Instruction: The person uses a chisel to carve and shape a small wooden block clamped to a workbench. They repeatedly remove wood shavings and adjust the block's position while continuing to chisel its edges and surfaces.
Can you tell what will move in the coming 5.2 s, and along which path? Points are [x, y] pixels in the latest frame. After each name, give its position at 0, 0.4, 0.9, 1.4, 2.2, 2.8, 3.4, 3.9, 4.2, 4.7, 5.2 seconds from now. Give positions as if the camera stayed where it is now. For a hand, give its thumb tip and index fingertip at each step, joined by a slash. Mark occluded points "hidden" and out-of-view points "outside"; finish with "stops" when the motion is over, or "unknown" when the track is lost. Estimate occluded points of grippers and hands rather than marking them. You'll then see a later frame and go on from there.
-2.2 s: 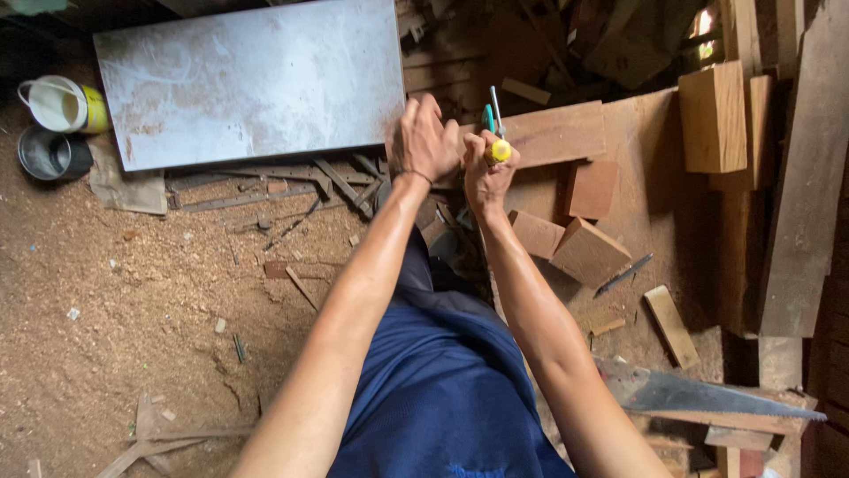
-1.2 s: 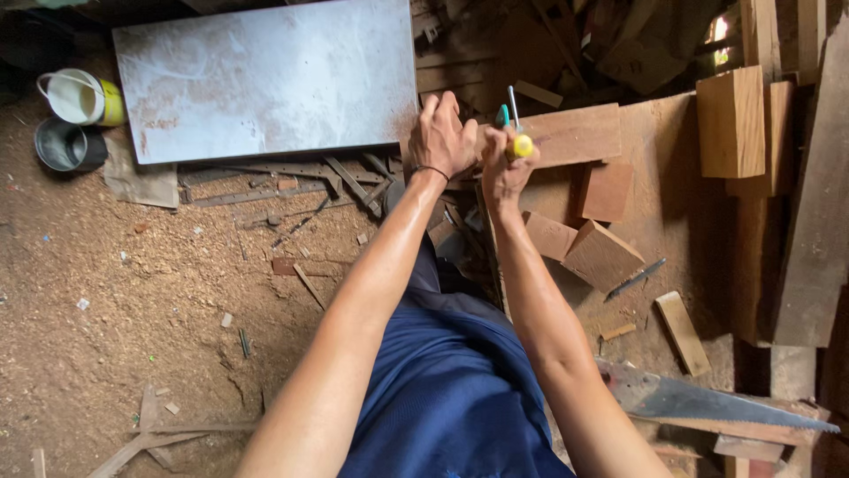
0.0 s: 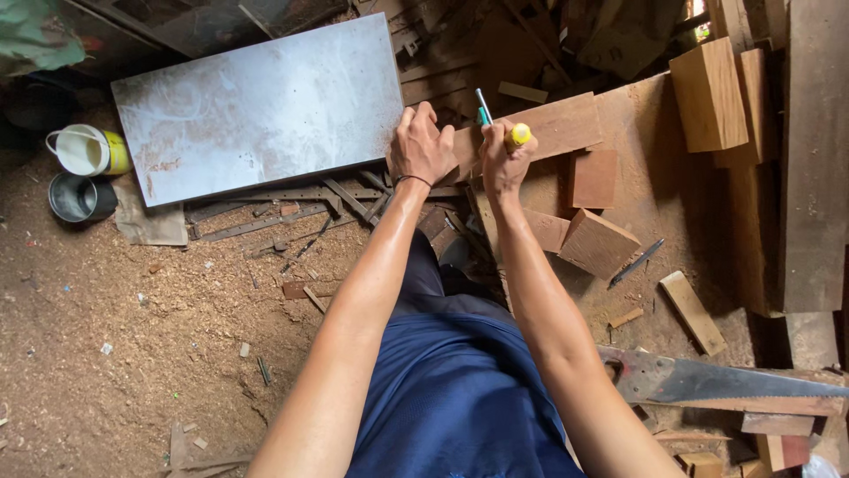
yellow-handled chisel: [512, 137] [557, 161] [540, 163] [545, 166] [503, 187] [473, 208] [469, 211] [466, 210] [462, 205] [464, 212] [482, 213]
small reddish wooden block: [435, 150] [433, 156] [424, 159] [431, 172] [436, 153] [428, 150] [426, 148] [426, 147] [423, 147] [421, 144] [427, 161]
left hand: [444, 130]/[431, 126] [431, 151]/[411, 130] [412, 151]/[399, 148] [426, 174]/[391, 160] [457, 193]/[424, 122] [423, 129]/[430, 126] [420, 129]/[427, 125] [422, 128]/[429, 125] [420, 129]/[427, 125] [416, 122]/[421, 120] [423, 120]/[422, 128]
right hand: [494, 122]/[483, 139] [537, 144]/[531, 174] [517, 143]/[512, 167] [522, 146]/[521, 173] [508, 179]/[507, 189] [479, 238]/[472, 218] [467, 251]/[464, 230] [465, 250]/[462, 232] [465, 243]/[459, 223] [464, 249]/[464, 230] [494, 244]/[500, 212]

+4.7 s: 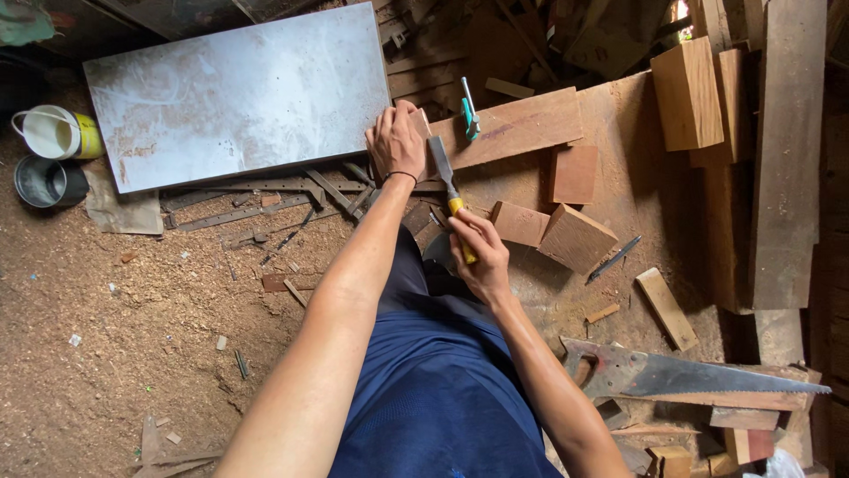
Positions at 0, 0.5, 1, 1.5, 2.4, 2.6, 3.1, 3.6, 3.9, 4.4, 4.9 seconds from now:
yellow-handled chisel: [454, 202] [472, 205] [490, 207] [479, 205] [457, 192] [459, 193] [459, 194] [456, 184] [461, 196] [466, 210] [466, 206]
small reddish wooden block: [411, 135] [417, 154] [419, 154] [416, 164] [414, 157] [415, 159] stops
left hand: [407, 114]/[412, 111] [413, 112]/[413, 121] [415, 114]/[412, 108] [434, 140]/[376, 110] [417, 120]/[417, 128] [415, 121]/[415, 150] stops
right hand: [454, 239]/[453, 220] [484, 235]/[490, 203] [489, 217]/[495, 207] [476, 221]/[482, 200] [457, 213]/[455, 181] [460, 215]/[456, 184] [459, 214]/[456, 186] [456, 203]/[452, 172] [462, 217]/[457, 189] [468, 235]/[465, 197] [466, 227]/[464, 190]

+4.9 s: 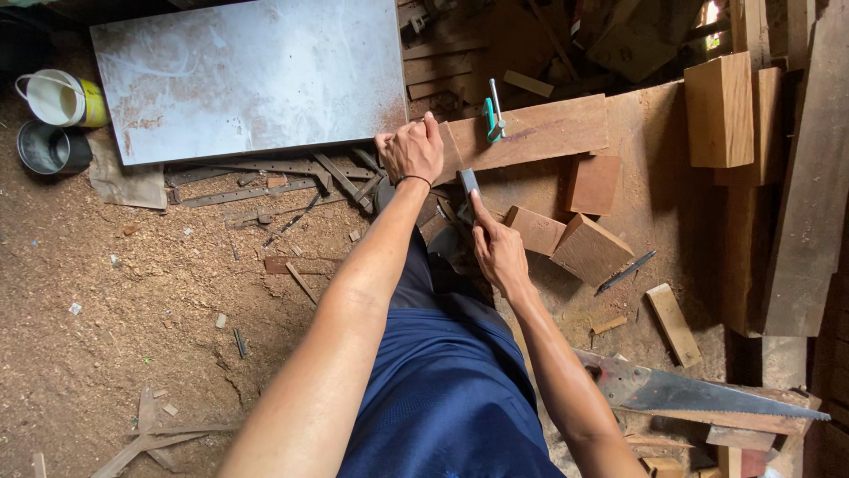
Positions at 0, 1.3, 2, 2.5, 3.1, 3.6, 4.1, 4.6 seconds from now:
yellow-handled chisel: [478, 206] [469, 180] [464, 163] [470, 181] [476, 186] [466, 173] [470, 182] [460, 155]
right hand: [476, 227]/[477, 189] [470, 203]/[468, 164] [463, 186]/[462, 146] [469, 201]/[466, 163] [478, 203]/[470, 167] [467, 194]/[462, 158] [471, 199]/[464, 162] [462, 177]/[457, 142]

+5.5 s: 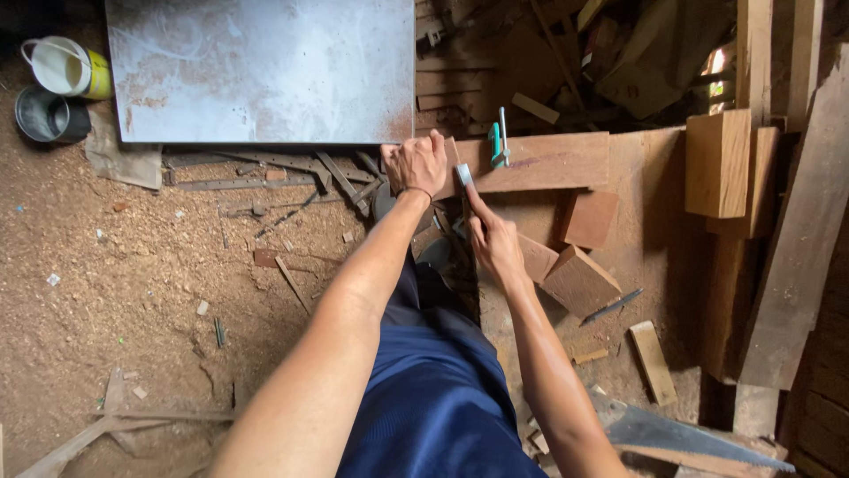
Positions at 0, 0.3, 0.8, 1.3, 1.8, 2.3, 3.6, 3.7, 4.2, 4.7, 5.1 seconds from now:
yellow-handled chisel: [474, 198] [475, 198] [467, 180] [483, 211] [474, 210] [468, 192] [492, 214] [491, 215] [499, 214] [484, 215] [483, 218]
small reddish wooden block: [434, 167] [433, 163] [431, 165] [437, 162] [433, 161] [433, 160] [444, 146] [447, 148] [448, 153] [442, 146] [427, 149]
left hand: [436, 130]/[433, 163] [435, 124]/[432, 159] [433, 127]/[432, 157] [433, 124]/[432, 155] [435, 125]/[435, 155] [434, 126]/[431, 153] [453, 198]/[436, 110] [462, 188]/[430, 98] [442, 169]/[433, 107] [438, 173]/[421, 140] [425, 188]/[436, 175]
right hand: [476, 215]/[472, 180] [475, 215]/[473, 179] [466, 195]/[464, 160] [485, 225]/[481, 193] [471, 230]/[472, 192] [464, 213]/[466, 176] [488, 225]/[487, 221] [487, 224]/[486, 219] [494, 222]/[494, 214] [480, 223]/[476, 218] [480, 224]/[477, 224]

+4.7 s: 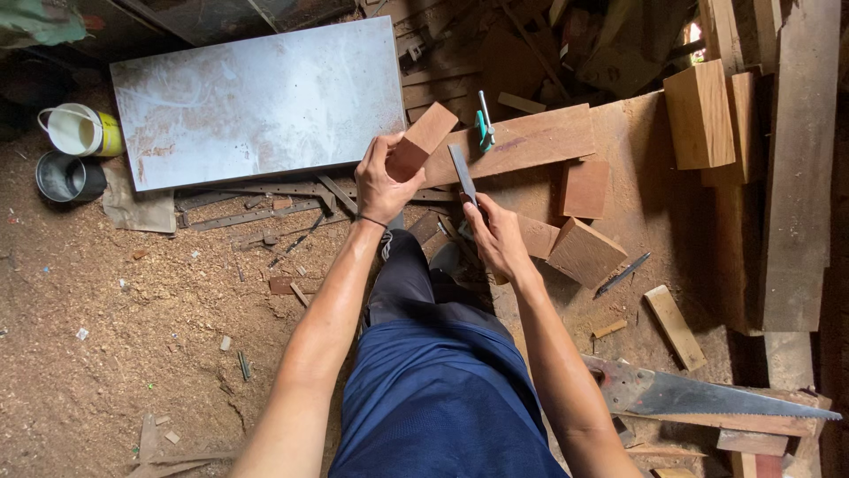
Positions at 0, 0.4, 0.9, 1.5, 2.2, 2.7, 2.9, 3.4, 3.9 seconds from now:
yellow-handled chisel: [471, 197] [473, 201] [463, 203] [455, 203] [452, 180] [451, 166] [458, 193] [446, 168] [460, 188]
left hand: [423, 166]/[401, 137] [415, 185]/[423, 169] [445, 152]/[412, 109] [424, 138]/[406, 121] [430, 107]/[430, 126] [415, 102]/[422, 120] [414, 99]/[423, 105] [409, 100]/[418, 116] [416, 95]/[424, 117]
right hand: [468, 204]/[465, 201] [470, 207]/[469, 209] [460, 210]/[460, 223] [458, 223]/[458, 182] [450, 201]/[454, 163] [452, 185]/[455, 146] [460, 214]/[458, 174] [449, 187]/[451, 150] [460, 206]/[460, 168]

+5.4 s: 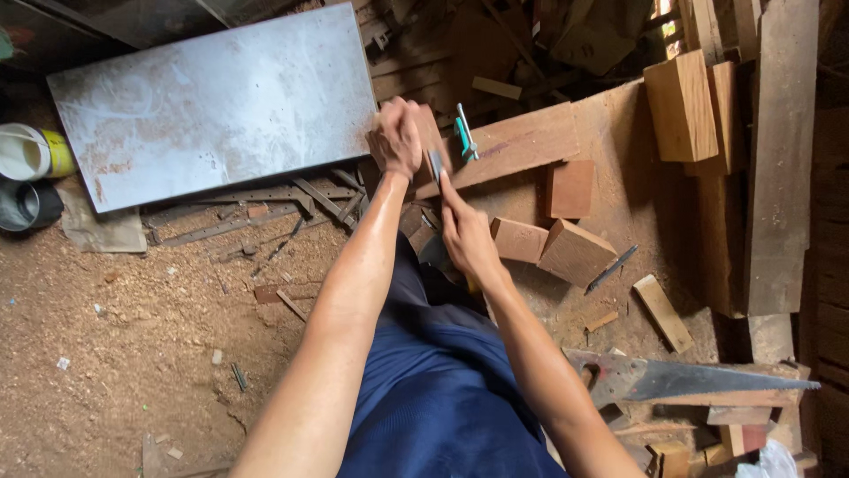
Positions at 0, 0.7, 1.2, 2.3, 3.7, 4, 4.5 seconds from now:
yellow-handled chisel: [444, 187] [444, 211] [444, 191] [444, 186] [446, 192] stops
small reddish wooden block: [422, 143] [424, 156] [420, 156] [422, 158] [427, 155] [424, 161] [422, 162]
left hand: [410, 101]/[409, 120] [411, 114]/[418, 130] [405, 110]/[412, 124] [403, 119]/[412, 127] [408, 110]/[415, 127] [409, 116]/[418, 130] [412, 121]/[426, 131]
right hand: [448, 208]/[446, 168] [447, 236]/[447, 196] [445, 215]/[446, 174] [447, 211]/[446, 170] [449, 216]/[446, 172] [449, 225]/[445, 184] [447, 220]/[445, 181]

